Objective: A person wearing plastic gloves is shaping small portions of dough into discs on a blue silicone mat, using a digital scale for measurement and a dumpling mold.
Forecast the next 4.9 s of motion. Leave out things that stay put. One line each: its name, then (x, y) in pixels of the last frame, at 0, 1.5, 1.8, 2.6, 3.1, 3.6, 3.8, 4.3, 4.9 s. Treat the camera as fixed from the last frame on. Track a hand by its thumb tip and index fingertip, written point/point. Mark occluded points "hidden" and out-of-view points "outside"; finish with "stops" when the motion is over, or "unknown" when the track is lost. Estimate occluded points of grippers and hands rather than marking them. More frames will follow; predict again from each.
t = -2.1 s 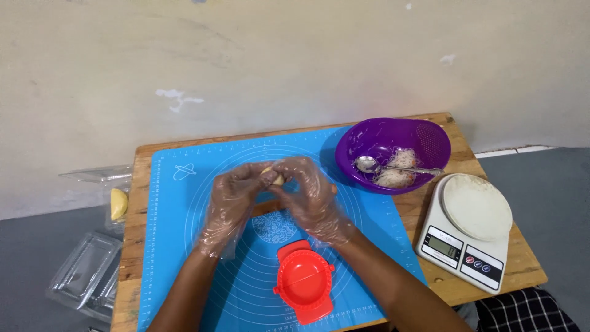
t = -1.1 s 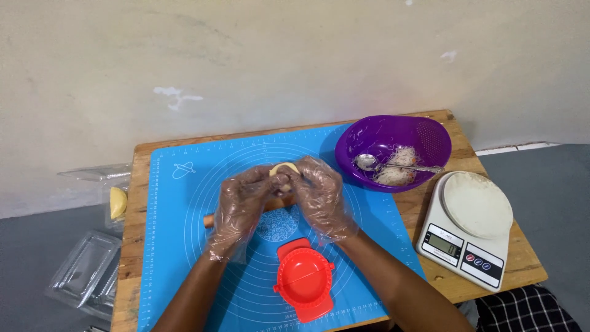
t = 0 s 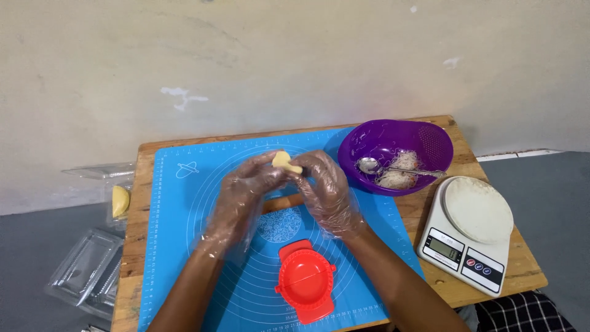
pale yellow dough piece: (284, 162) (282, 177) (282, 176) (281, 167) (276, 172) (284, 166) (281, 167) (280, 176) (273, 174)
left hand: (285, 167)/(279, 150) (279, 165)/(282, 168) (277, 167)/(283, 160) (288, 176)/(280, 156) (271, 167)/(271, 160) (290, 176)/(282, 167) (278, 166)/(271, 173) (271, 164)/(269, 181) (271, 165)/(270, 162)
right hand: (287, 171)/(291, 162) (281, 182)/(289, 177) (268, 186)/(284, 160) (281, 164)/(281, 159) (264, 182)/(279, 158) (286, 161)/(286, 157) (266, 175)/(274, 159) (271, 175)/(272, 169) (262, 190)/(269, 168)

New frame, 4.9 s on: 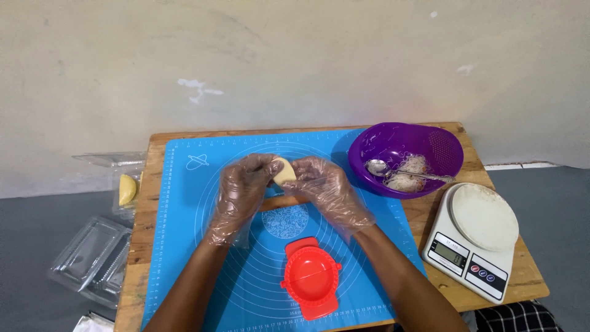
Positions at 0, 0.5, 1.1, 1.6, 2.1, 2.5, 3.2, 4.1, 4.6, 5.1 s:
pale yellow dough piece: (285, 172) (284, 178) (288, 165) (294, 161) (288, 165) (295, 170) (288, 172) (288, 175) (291, 168) (286, 173)
left hand: (284, 162)/(282, 160) (283, 157)/(283, 163) (291, 164)/(286, 150) (301, 175)/(289, 153) (288, 165)/(290, 172) (289, 164)/(287, 183) (293, 171)/(298, 159) (290, 170)/(284, 171) (293, 169)/(287, 163) (283, 164)/(280, 170)
right hand: (274, 186)/(282, 166) (275, 189)/(282, 165) (282, 180)/(297, 144) (296, 163)/(300, 149) (285, 177)/(297, 152) (287, 172)/(291, 160) (291, 175)/(301, 150) (279, 186)/(285, 168) (291, 166)/(290, 165) (273, 193)/(281, 157)

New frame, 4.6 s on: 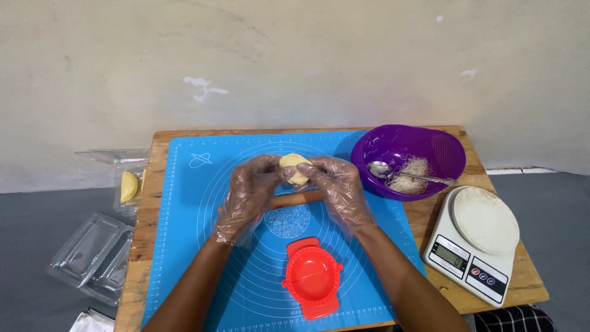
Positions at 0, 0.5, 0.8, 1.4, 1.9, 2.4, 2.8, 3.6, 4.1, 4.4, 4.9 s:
pale yellow dough piece: (295, 167) (290, 172) (294, 167) (292, 173) (301, 165) (294, 167) (288, 176) (298, 179) (287, 177) (289, 176) (295, 174)
left hand: (297, 168)/(291, 162) (287, 162)/(284, 168) (296, 174)/(285, 166) (288, 159)/(284, 170) (314, 169)/(304, 163) (290, 166)/(292, 168) (280, 167)/(271, 163) (297, 173)/(296, 170) (275, 168)/(275, 173) (275, 169)/(272, 176) (273, 169)/(269, 155)
right hand: (295, 165)/(295, 163) (277, 191)/(286, 155) (292, 172)/(292, 166) (276, 186)/(290, 158) (298, 177)/(304, 180) (291, 177)/(294, 161) (284, 191)/(295, 167) (308, 171)/(317, 180) (281, 190)/(295, 171) (289, 182)/(297, 171) (284, 177)/(312, 183)

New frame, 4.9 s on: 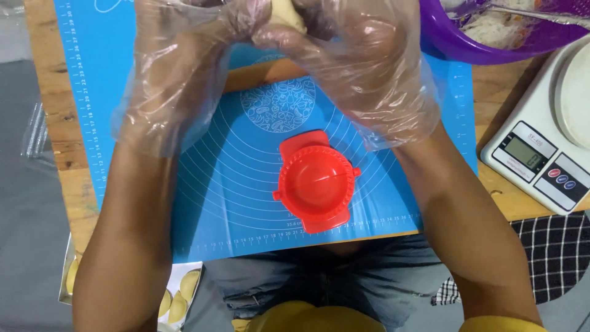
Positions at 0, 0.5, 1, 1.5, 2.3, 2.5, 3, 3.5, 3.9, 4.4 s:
pale yellow dough piece: (284, 15) (267, 27) (272, 30) (285, 25) (258, 2) (270, 7) (258, 9) (267, 4) (273, 11) outside
left hand: (235, 4)/outside (230, 8)/outside (251, 26)/(237, 12) (268, 1)/outside (287, 10)/outside outside outside outside outside (265, 3)/outside
right hand: (259, 22)/(321, 34) (262, 62)/outside (266, 36)/(281, 10) outside/(254, 2) (277, 4)/outside (245, 35)/outside (257, 21)/outside outside/(286, 16) (257, 44)/outside (268, 15)/outside

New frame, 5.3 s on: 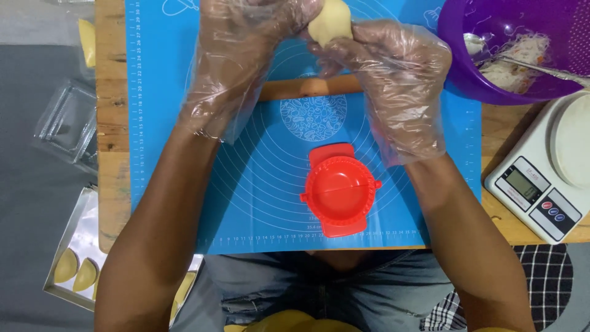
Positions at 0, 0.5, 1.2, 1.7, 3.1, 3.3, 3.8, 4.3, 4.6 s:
pale yellow dough piece: (330, 22) (352, 21) (348, 19) (335, 7) (349, 33) (358, 35) (333, 22) (350, 11) (328, 12)
left hand: (315, 4)/outside (350, 33)/(356, 9) (332, 11)/(341, 35) (324, 8)/(342, 21) (341, 22)/(317, 68) (336, 17)/(330, 42) (323, 6)/(324, 11) (336, 15)/(341, 17) (317, 3)/(324, 9)
right hand: (328, 44)/(334, 29) (337, 38)/(372, 40) (336, 35)/(363, 35) (338, 28)/(354, 12) (332, 54)/(351, 8) (334, 39)/(355, 19) (325, 49)/outside (343, 31)/outside (328, 43)/(365, 1)

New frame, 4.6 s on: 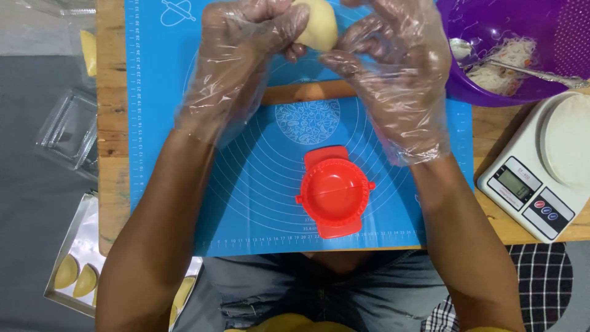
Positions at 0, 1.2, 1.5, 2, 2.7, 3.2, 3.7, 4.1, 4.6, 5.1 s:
pale yellow dough piece: (316, 24) (317, 50) (342, 31) (332, 37) (320, 37) (328, 37) (334, 34) (336, 41) (333, 37) (333, 45)
left hand: (304, 16)/(312, 21) (317, 24)/(321, 30) (333, 35)/(343, 17) (317, 25)/(326, 25) (337, 40)/(328, 13) (333, 39)/(337, 32) (327, 26)/(327, 44) (330, 31)/(335, 38) (353, 57)/(332, 47) (332, 47)/(330, 6)
right hand: (317, 52)/(350, 14) (307, 52)/(330, 26) (328, 36)/(357, 19) (317, 45)/(342, 16) (311, 48)/(327, 6) (307, 59)/(343, 15) (327, 45)/(340, 34) (345, 27)/(342, 31) (357, 19)/(353, 44) (331, 38)/(345, 32)

